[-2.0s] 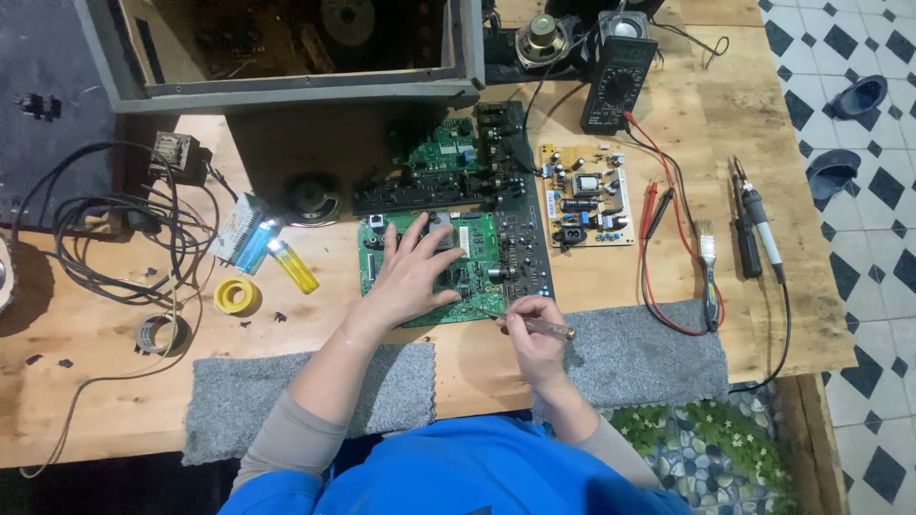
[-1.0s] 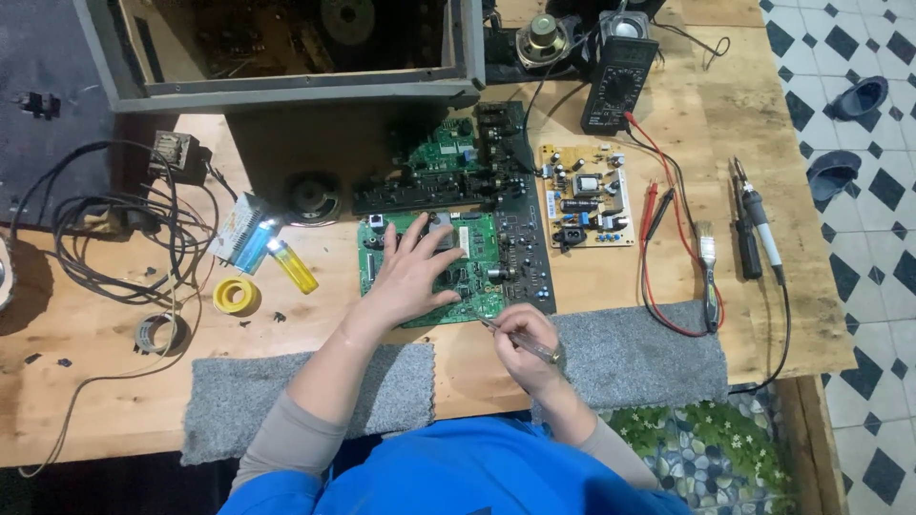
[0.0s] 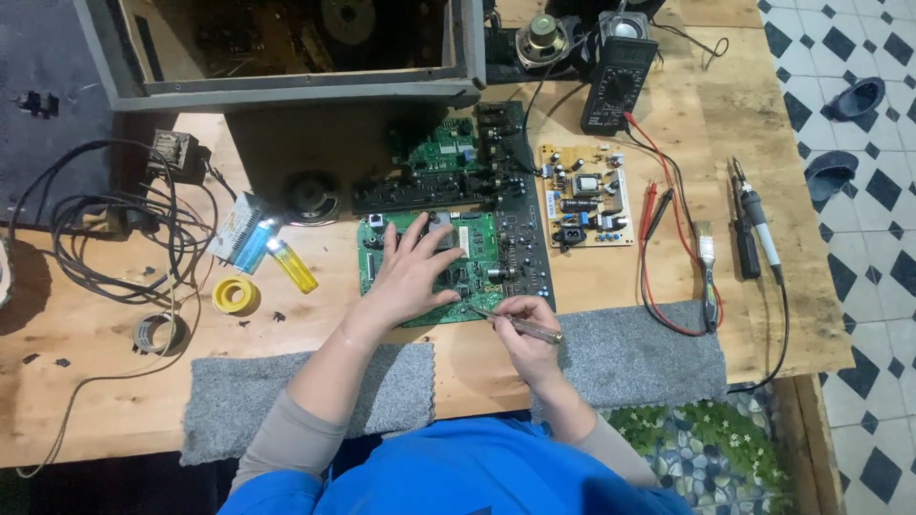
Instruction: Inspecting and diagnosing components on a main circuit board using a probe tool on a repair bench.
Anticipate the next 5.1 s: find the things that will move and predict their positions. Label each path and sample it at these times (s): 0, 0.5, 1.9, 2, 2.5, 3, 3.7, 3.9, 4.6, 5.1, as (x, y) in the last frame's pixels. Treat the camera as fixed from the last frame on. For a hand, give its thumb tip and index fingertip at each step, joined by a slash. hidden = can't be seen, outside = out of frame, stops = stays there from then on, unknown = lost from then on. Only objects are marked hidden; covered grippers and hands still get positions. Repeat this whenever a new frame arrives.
slim screwdriver probe with brass cap: (521, 325) (507, 347) (492, 361) (496, 349) (473, 308) (476, 317) (478, 321) (484, 319) (475, 325) (482, 332)
left hand: (458, 299)/(458, 253) (457, 298)/(458, 254) (457, 299)/(459, 254) (456, 297)/(459, 252) (433, 268)/(436, 235) (422, 254)/(420, 229) stops
right hand: (496, 314)/(511, 310) (481, 329)/(485, 336) (470, 343)/(466, 348) (470, 337)/(470, 336) (452, 309)/(456, 303) (454, 313)/(464, 312) (454, 316)/(465, 317) (448, 319)/(459, 319) (446, 321)/(455, 323) (452, 320)/(458, 326)

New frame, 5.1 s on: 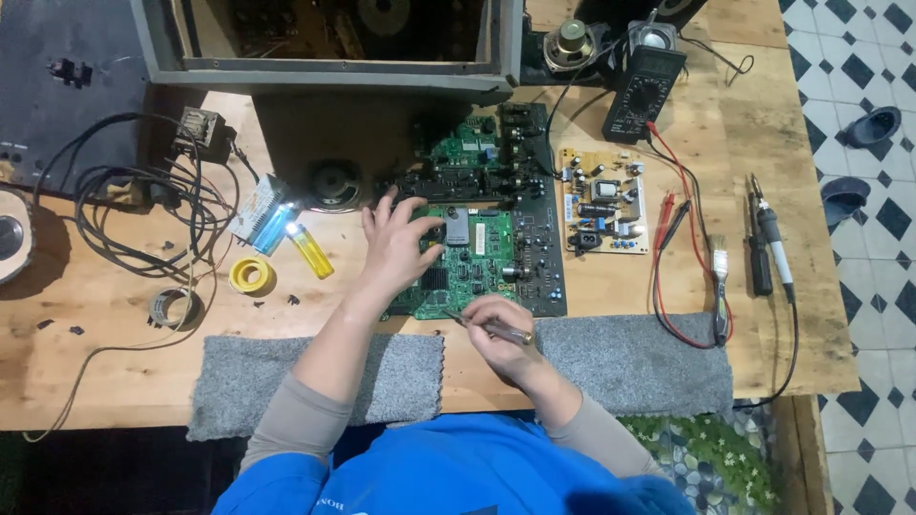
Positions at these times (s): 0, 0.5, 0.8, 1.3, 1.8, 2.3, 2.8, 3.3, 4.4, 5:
slim screwdriver probe with brass cap: (494, 328) (486, 248) (474, 269) (462, 275) (467, 278) (468, 272) (468, 275) (474, 273) (479, 265) (445, 283)
left hand: (438, 250)/(438, 228) (424, 243)/(437, 218) (423, 245)/(435, 219) (421, 241)/(427, 213) (422, 241)/(427, 215) (422, 242)/(428, 217) (423, 242)/(429, 217) (422, 244)/(428, 219) (384, 225)/(393, 199) (395, 235)/(399, 206)
right hand: (465, 314)/(470, 321) (460, 250)/(468, 247) (440, 269)/(451, 269) (432, 275)/(443, 276) (437, 272)/(446, 273) (438, 270)/(446, 271) (441, 269)/(448, 271) (443, 266)/(450, 269) (449, 261)/(444, 260) (425, 286)/(420, 280)

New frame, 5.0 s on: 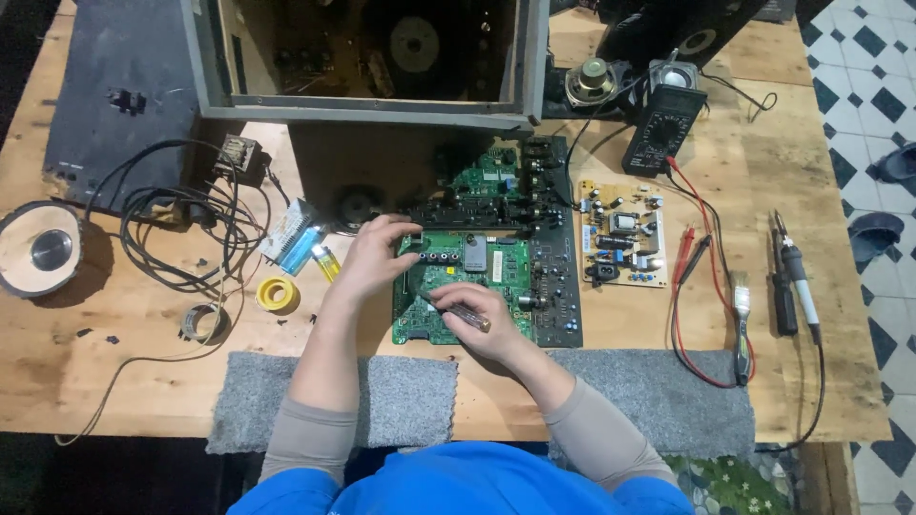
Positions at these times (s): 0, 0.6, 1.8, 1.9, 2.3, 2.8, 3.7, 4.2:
right hand: (440, 313)/(436, 307) (437, 311)/(435, 302) (444, 308)/(443, 307) (445, 310)/(446, 310) (446, 306)/(448, 308) (434, 315)/(436, 312) (443, 318)/(444, 319) (441, 323)/(442, 324)

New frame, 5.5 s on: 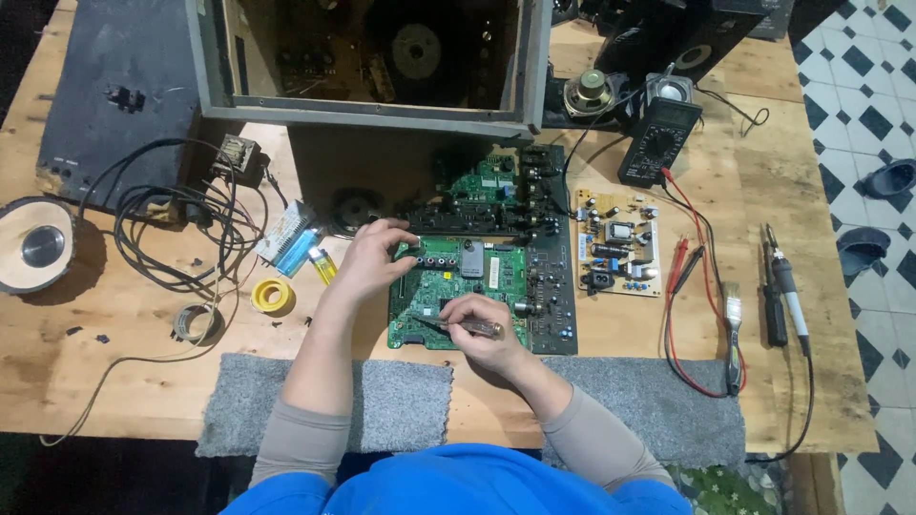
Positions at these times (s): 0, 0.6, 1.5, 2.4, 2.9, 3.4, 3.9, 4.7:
slim screwdriver probe with brass cap: (465, 325) (467, 327) (469, 328) (462, 336) (450, 343) (466, 333) stops
right hand: (447, 324)/(450, 326) (449, 321)/(452, 325) (450, 325)/(454, 328) (443, 335)/(446, 338) (430, 345)/(432, 345) (443, 334)/(445, 337) (450, 335)/(452, 339) (450, 331)/(452, 334)

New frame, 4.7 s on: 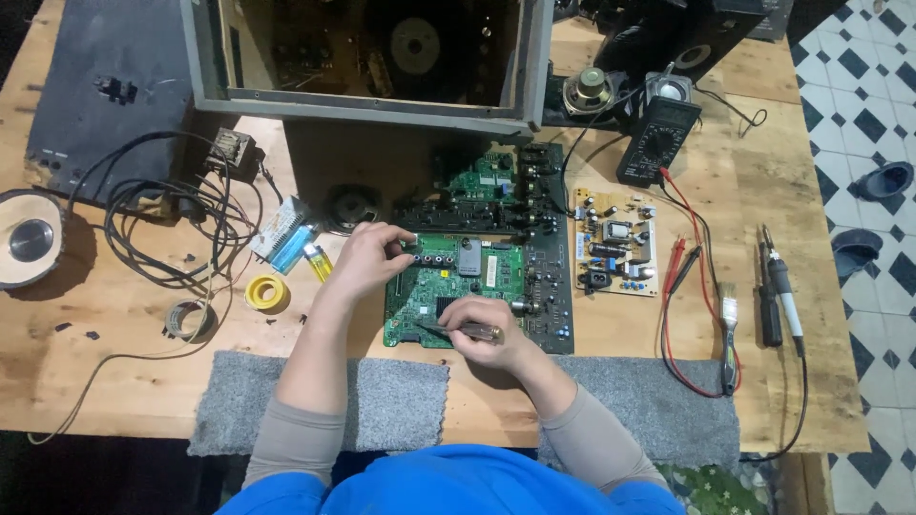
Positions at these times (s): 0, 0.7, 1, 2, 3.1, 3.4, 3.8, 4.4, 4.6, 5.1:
slim screwdriver probe with brass cap: (468, 330) (475, 326) (475, 325) (477, 324) (482, 325) (482, 329) (492, 324) (479, 324) (463, 320) (463, 316)
right hand: (447, 330)/(449, 333) (457, 326)/(460, 328) (459, 325)/(461, 328) (463, 322)/(464, 326) (460, 326)/(463, 330) (458, 333)/(462, 335) (472, 328)/(475, 330) (451, 339)/(449, 334) (436, 336)/(441, 332) (441, 327)/(453, 331)

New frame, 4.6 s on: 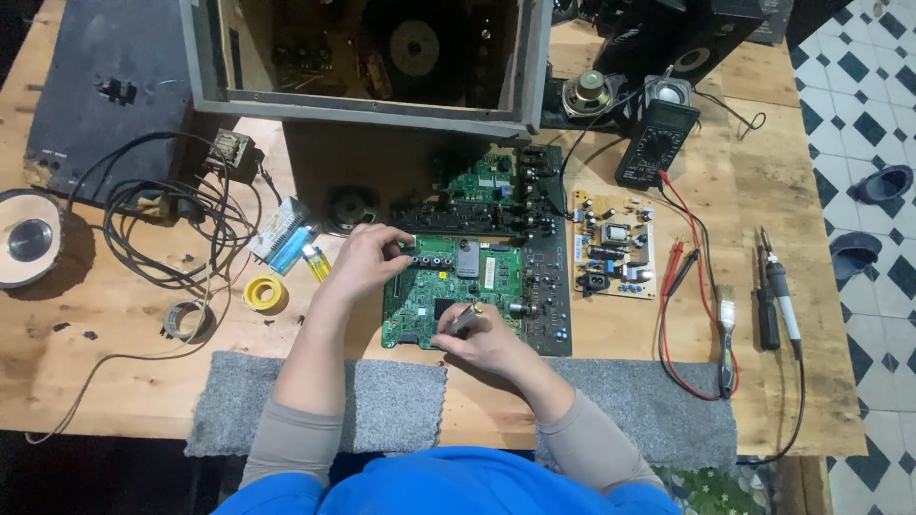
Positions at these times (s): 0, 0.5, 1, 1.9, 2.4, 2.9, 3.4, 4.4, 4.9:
slim screwdriver probe with brass cap: (461, 322) (461, 318) (470, 307) (471, 306) (476, 305) (479, 305) (490, 303) (516, 331) (537, 335)
right hand: (434, 337)/(438, 334) (439, 329)/(451, 332) (447, 323)/(455, 325) (451, 324)/(461, 324) (456, 318)/(468, 320) (456, 325)/(465, 323) (470, 319)/(478, 321) (495, 335)/(492, 334) (504, 331)/(506, 335)

